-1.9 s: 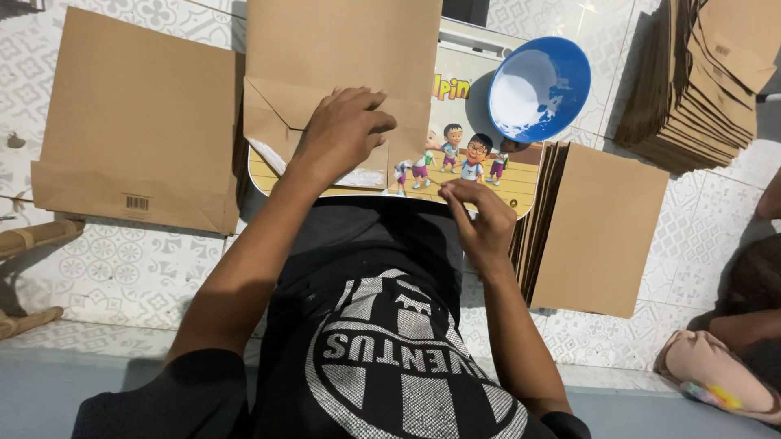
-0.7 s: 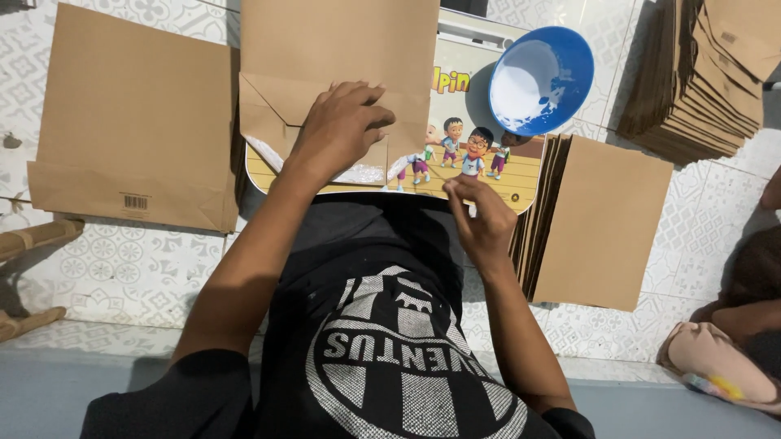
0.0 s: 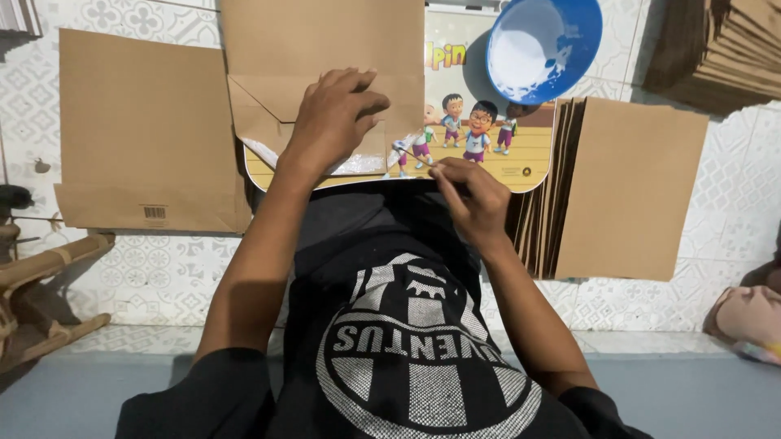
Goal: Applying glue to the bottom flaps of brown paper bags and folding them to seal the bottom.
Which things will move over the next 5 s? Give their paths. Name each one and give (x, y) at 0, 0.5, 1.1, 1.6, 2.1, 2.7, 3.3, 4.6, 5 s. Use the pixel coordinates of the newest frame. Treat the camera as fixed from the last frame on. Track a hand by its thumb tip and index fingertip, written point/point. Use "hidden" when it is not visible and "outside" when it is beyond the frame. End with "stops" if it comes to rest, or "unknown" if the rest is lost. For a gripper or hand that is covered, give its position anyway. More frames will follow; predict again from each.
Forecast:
brown paper bag: (325, 63) (326, 75) (328, 73) (327, 70) (328, 61) (327, 44) (376, 28) stops
thin glue stick: (417, 157) (414, 168) (411, 182) (423, 169) (417, 153) (462, 154) (537, 80) (523, 103) (523, 103)
left hand: (374, 122)/(383, 105) (377, 118)/(385, 106) (377, 121)/(388, 106) (378, 120)/(389, 106) (376, 121)/(389, 105) (372, 124)/(388, 109) (403, 132)/(422, 114) (306, 153)/(309, 92) (319, 137)/(311, 89)
right hand: (436, 173)/(442, 173) (434, 181)/(439, 181) (431, 200)/(436, 199) (443, 192)/(450, 191) (436, 173)/(440, 172) (478, 156)/(480, 164) (550, 95)/(562, 88) (437, 135)/(469, 105) (401, 115)/(414, 89)

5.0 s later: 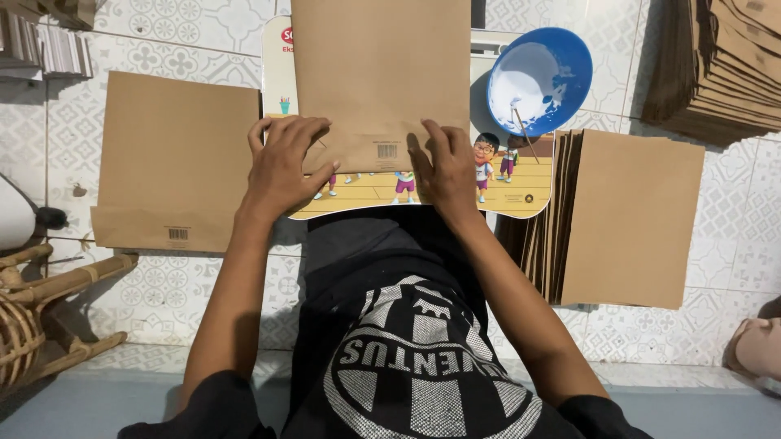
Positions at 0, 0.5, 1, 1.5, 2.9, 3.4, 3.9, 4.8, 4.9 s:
left hand: (335, 165)/(329, 123) (332, 157)/(320, 133) (329, 157)/(323, 124) (326, 153)/(323, 123) (358, 152)/(351, 143) (358, 154)/(351, 141) (356, 150)/(349, 140) (437, 173)/(434, 106) (432, 170)/(430, 106)
right hand: (411, 145)/(422, 122) (327, 137)/(323, 104) (323, 139)/(341, 83) (375, 133)/(391, 76) (395, 146)/(406, 137) (415, 141)/(420, 128) (404, 138)/(403, 128) (400, 116)/(405, 77) (402, 110)/(407, 79)

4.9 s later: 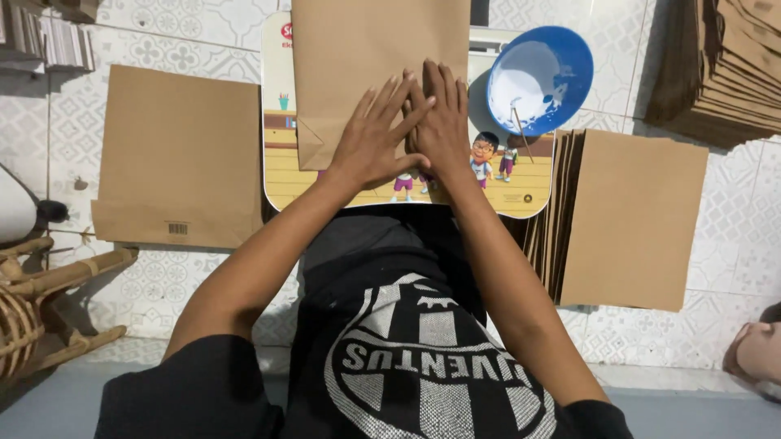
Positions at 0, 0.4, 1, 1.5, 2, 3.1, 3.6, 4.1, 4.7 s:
brown paper bag: (382, 71) (383, 69) (388, 66) (387, 64) (390, 65) hidden hidden (347, 61) (229, 181)
left hand: (434, 164)/(434, 99) (386, 124)/(384, 79) (345, 143)/(350, 101) (376, 181)/(358, 134) (304, 186)/(293, 154) (383, 204)/(390, 208) (338, 177)/(382, 168) (313, 179)/(319, 172) (228, 261)/(234, 261)

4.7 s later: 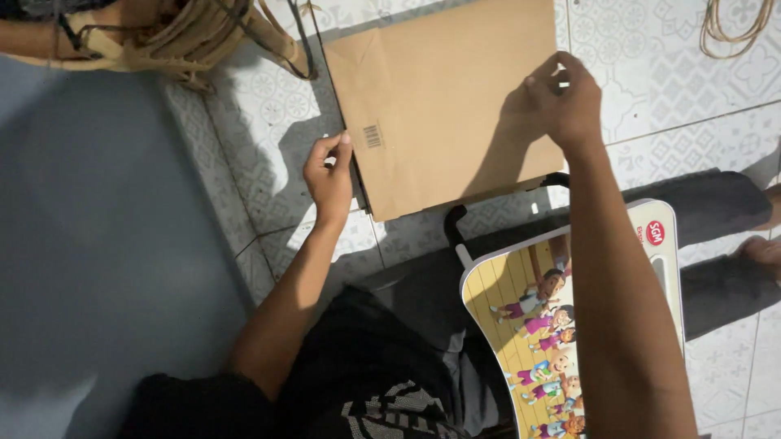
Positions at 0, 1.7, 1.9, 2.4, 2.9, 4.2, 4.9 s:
brown paper bag: (449, 104) outside stops
left hand: (348, 142)/(348, 142) outside (534, 129)/(523, 134) outside (719, 430)/outside (701, 296)/(727, 297) (726, 211)/(704, 211)
right hand: (534, 88)/(552, 61) (423, 306)/(421, 252) outside/(529, 434) outside outside (734, 364)/outside (674, 332)/(687, 336)

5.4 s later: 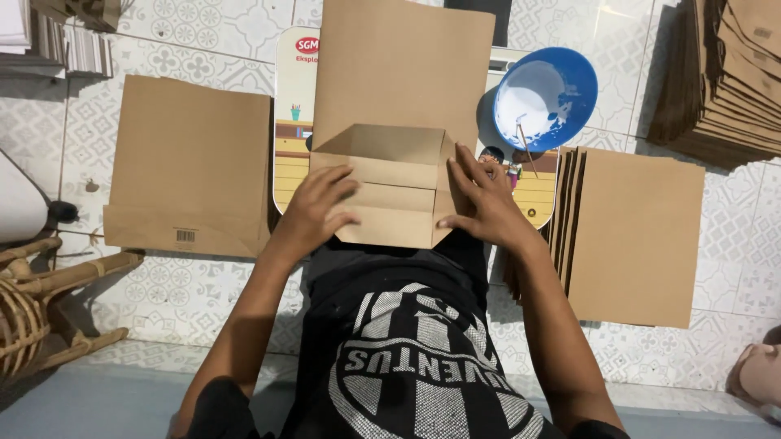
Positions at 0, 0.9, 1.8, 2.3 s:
thin glue stick: (527, 150) (526, 149) (524, 144) (563, 151)
left hand: (358, 212)/(356, 183) (358, 186)/(347, 186) (365, 190)/(346, 188) (364, 188)/(347, 186)
right hand: (439, 225)/(450, 159) (526, 174)/(552, 159) (532, 147)/(537, 146) (584, 141)/(585, 142)

